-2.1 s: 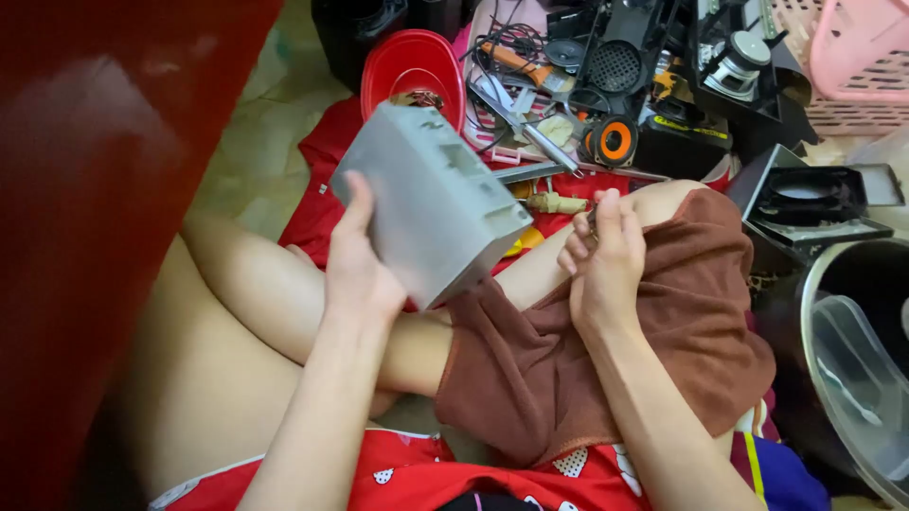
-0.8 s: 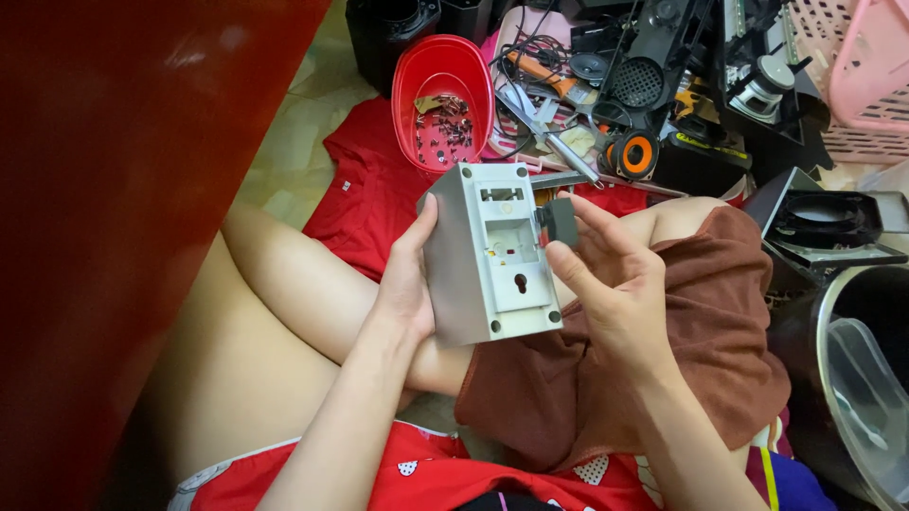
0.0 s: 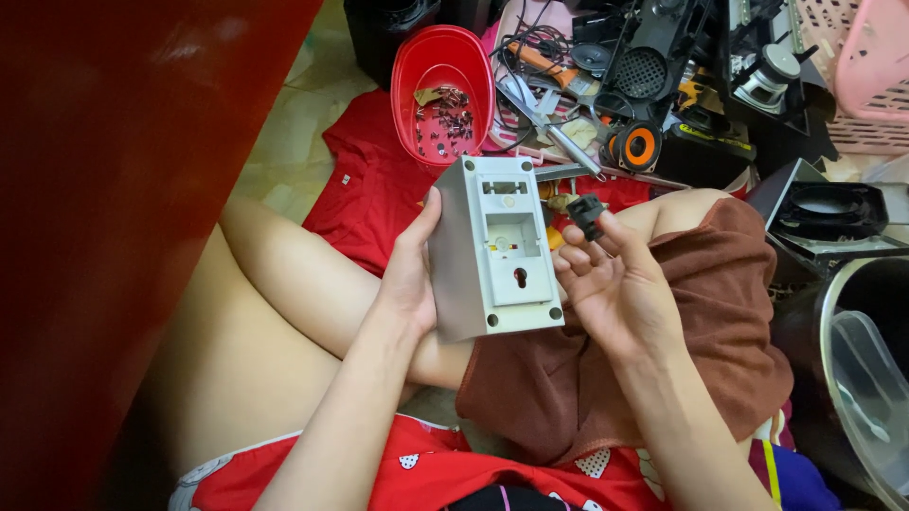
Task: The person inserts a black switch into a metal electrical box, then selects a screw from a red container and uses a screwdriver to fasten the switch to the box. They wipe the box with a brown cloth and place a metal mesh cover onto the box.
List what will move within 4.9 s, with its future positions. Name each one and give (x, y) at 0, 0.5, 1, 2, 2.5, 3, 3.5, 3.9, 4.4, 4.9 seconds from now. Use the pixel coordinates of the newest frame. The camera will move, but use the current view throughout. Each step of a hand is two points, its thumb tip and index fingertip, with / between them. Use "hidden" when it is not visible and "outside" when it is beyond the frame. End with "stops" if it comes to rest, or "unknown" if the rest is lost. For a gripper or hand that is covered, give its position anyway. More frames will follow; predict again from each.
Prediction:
black switch with red tab: (585, 216) (590, 223) (591, 226) (544, 217) (528, 215) (548, 205) (592, 194) (566, 214) stops
left hand: (431, 179)/(459, 206) (429, 179)/(458, 206) (431, 178)/(459, 208) (443, 199)/(462, 207) (466, 186)/(464, 206) (431, 182)/(457, 212) (420, 194)/(464, 200) (424, 193)/(475, 197) (425, 193)/(477, 195) (433, 177)/(466, 214)
right hand: (613, 209)/(591, 222) (616, 209)/(603, 234) (613, 213)/(617, 242) (555, 240)/(537, 218) (539, 228)/(534, 217) (558, 215)/(544, 194) (616, 203)/(613, 211) (596, 214)/(568, 184) (596, 215)/(574, 195) (599, 213)/(594, 227)

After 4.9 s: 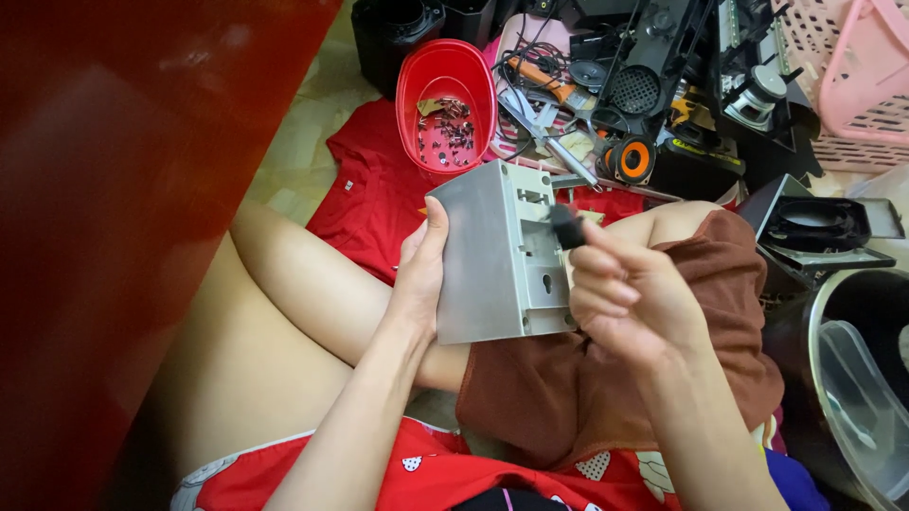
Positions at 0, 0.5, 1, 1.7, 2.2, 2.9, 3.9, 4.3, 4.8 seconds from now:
gray electrical box: (500, 253) (501, 251) (498, 251) (494, 251) (502, 252) (502, 253) (504, 272) (514, 268) (519, 267)
black switch with red tab: (565, 226) (582, 220) (547, 239) (538, 239) (544, 238) (543, 255) (530, 298) (525, 301) (531, 292)
left hand: (434, 185)/(465, 222) (436, 186)/(465, 220) (430, 185)/(457, 224) (428, 180)/(462, 223) (430, 201)/(479, 215) (433, 201)/(485, 215) (434, 194)/(485, 208) (450, 180)/(477, 235) (461, 177)/(486, 237)
right hand: (595, 222)/(590, 235) (605, 228)/(636, 245) (572, 228)/(555, 220) (560, 238)/(546, 215) (553, 263)/(546, 228) (558, 259)/(545, 245) (528, 316)/(542, 302) (528, 316)/(535, 304) (528, 305)/(532, 297)

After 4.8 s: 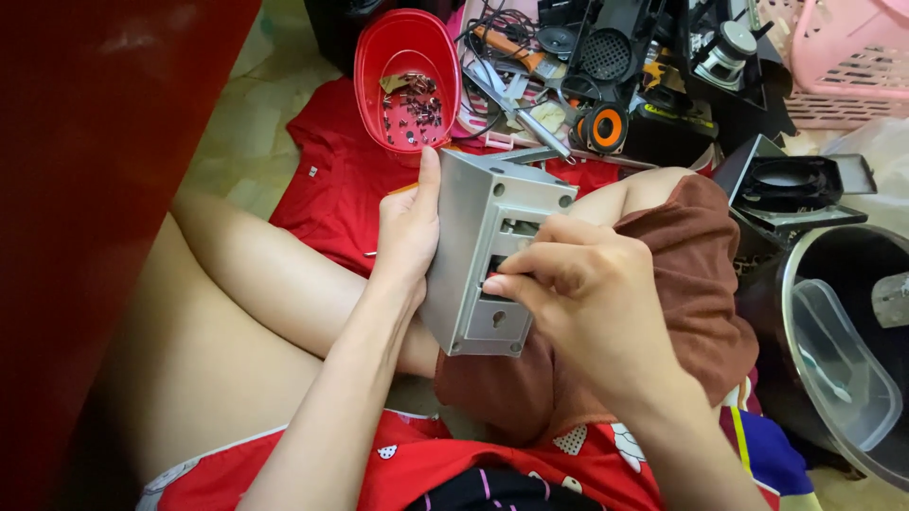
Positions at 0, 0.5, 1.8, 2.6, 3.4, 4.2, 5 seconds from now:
gray electrical box: (490, 248) (472, 253) (561, 138) (489, 150) (461, 204) (484, 223) (414, 199)
black switch with red tab: (497, 274) (481, 271) (524, 165) hidden hidden hidden hidden
left hand: (425, 156)/(454, 218) (402, 163)/(445, 206) (584, 216)/(526, 165) (475, 185)/(495, 192) (422, 160)/(456, 184) (447, 201)/(481, 215) (361, 179)/(401, 177)
right hand: (495, 288)/(498, 279) (476, 284)/(520, 191) (542, 216)/(603, 168) (489, 250)/(506, 170) (507, 245)/(503, 180) (570, 224)/(628, 180) (604, 211)/(590, 184)

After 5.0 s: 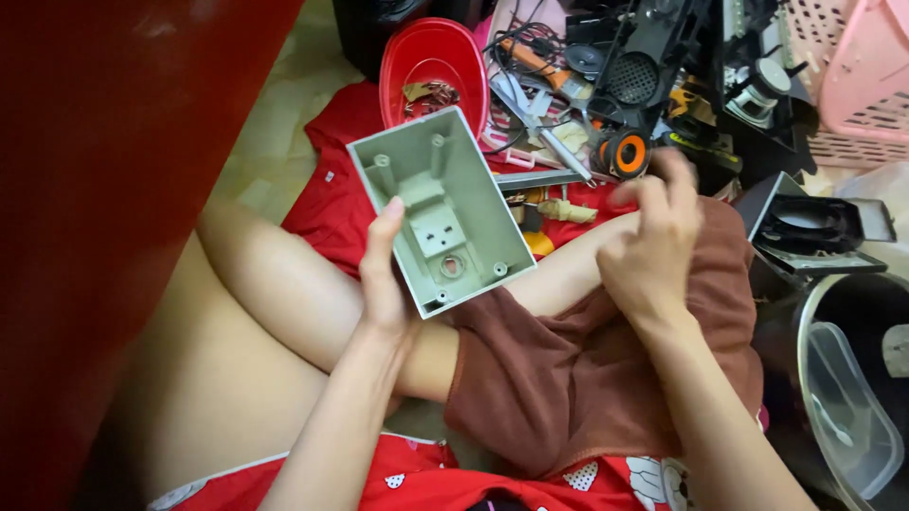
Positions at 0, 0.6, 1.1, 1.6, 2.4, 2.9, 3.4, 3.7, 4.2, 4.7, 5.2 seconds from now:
gray electrical box: (442, 213) (400, 200) (387, 203) (364, 172) (450, 180) (458, 189) (449, 184) stops
red oval container of screws: (433, 78) (416, 77) (457, 83) (653, 210) (572, 338) (569, 349) (559, 344) stops
left hand: (393, 191)/(429, 189) (371, 193)/(398, 195) (318, 208)/(365, 186) (311, 187)/(350, 153) (440, 186)/(432, 214) (444, 188)/(451, 208) (436, 188)/(440, 204) (436, 185)/(437, 201) (429, 206)/(447, 194) stops
right hand: (629, 234)/(618, 207) (451, 138)/(460, 156) (508, 131)/(502, 141) (740, 188)/(716, 184) (648, 278)/(620, 262) (630, 268)/(639, 227) (550, 367)/(528, 355) (560, 361)/(539, 357) (658, 373)/(616, 336) (658, 372)/(619, 332) (641, 376)/(617, 325)

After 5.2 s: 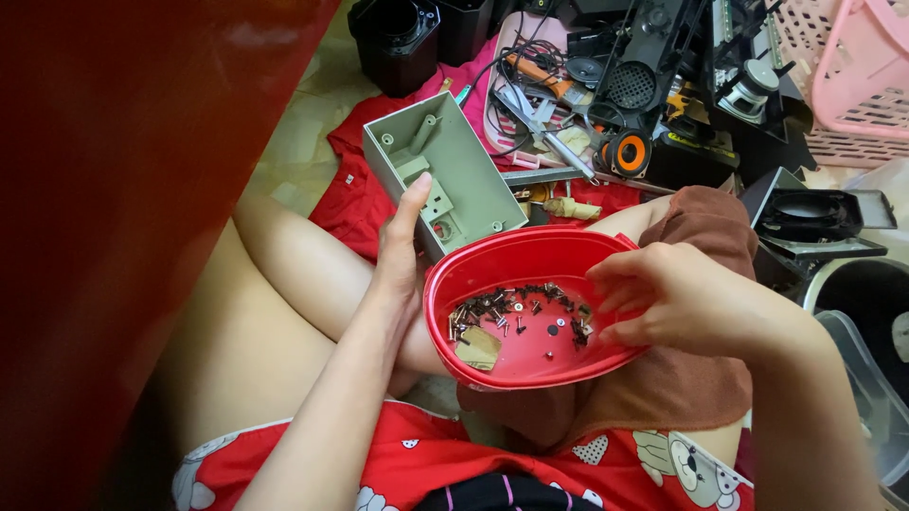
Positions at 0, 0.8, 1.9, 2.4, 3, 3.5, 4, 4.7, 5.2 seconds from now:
gray electrical box: (443, 170) (441, 170) (441, 170) (438, 172) (436, 175) (432, 174) (431, 173) (435, 172) (424, 175)
left hand: (419, 188)/(444, 186) (428, 165)/(426, 191) (425, 170)/(433, 192) (416, 187)/(439, 184) (421, 173)/(423, 196) (419, 173)/(426, 193) (416, 171)/(421, 195) stops
right hand: (618, 340)/(597, 297) (517, 326)/(495, 317) (555, 327)/(552, 319) (589, 315)/(567, 304) (523, 341)/(521, 341) (514, 343)/(527, 343) (485, 329)/(472, 327) (513, 318)/(526, 319) (599, 301)/(600, 298)

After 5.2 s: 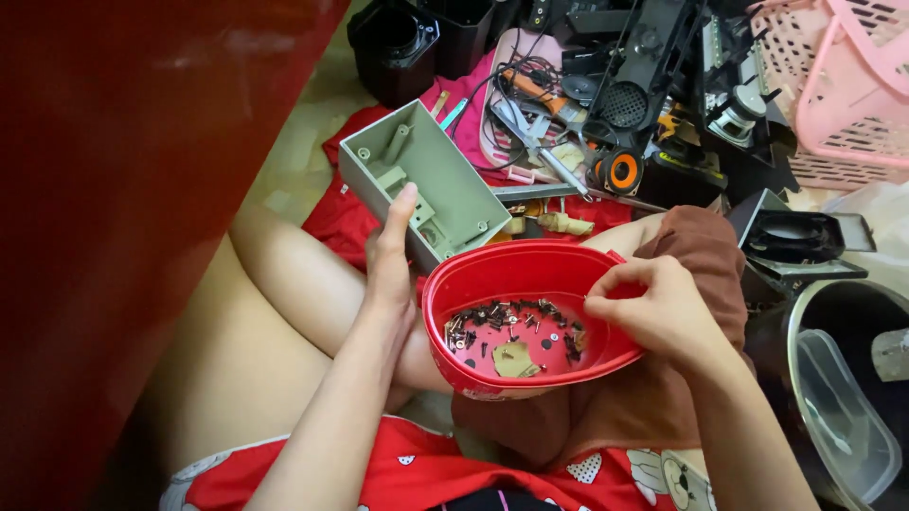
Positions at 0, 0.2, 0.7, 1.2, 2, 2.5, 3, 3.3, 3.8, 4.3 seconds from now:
gray electrical box: (423, 185) (424, 184) (407, 188) (404, 187) (461, 200) (463, 211) (464, 215) (465, 216) (475, 217) (478, 213)
red oval container of screws: (533, 318) (548, 308) (545, 107) (445, 119) (432, 121) stops
small screw: hidden hidden hidden hidden (513, 204) (466, 204) (549, 191) (536, 176) (547, 172) (495, 205)
left hand: (417, 180)/(417, 208) (421, 184)/(412, 208) (408, 163)/(402, 205) (406, 158)/(402, 204) (433, 203)/(454, 228) (439, 202)/(457, 238) (455, 192)/(463, 227) (454, 195)/(458, 230) (447, 191)/(442, 217) (459, 196)/(462, 221)
right hand: (592, 312)/(594, 310) (605, 299)/(605, 292) (600, 126)/(611, 126) (496, 136)/(498, 140) (525, 218)/(517, 206) (485, 219)/(468, 203) (556, 205)/(548, 184) (543, 185)/(537, 171) (550, 180)/(547, 167) (504, 209)/(491, 202)

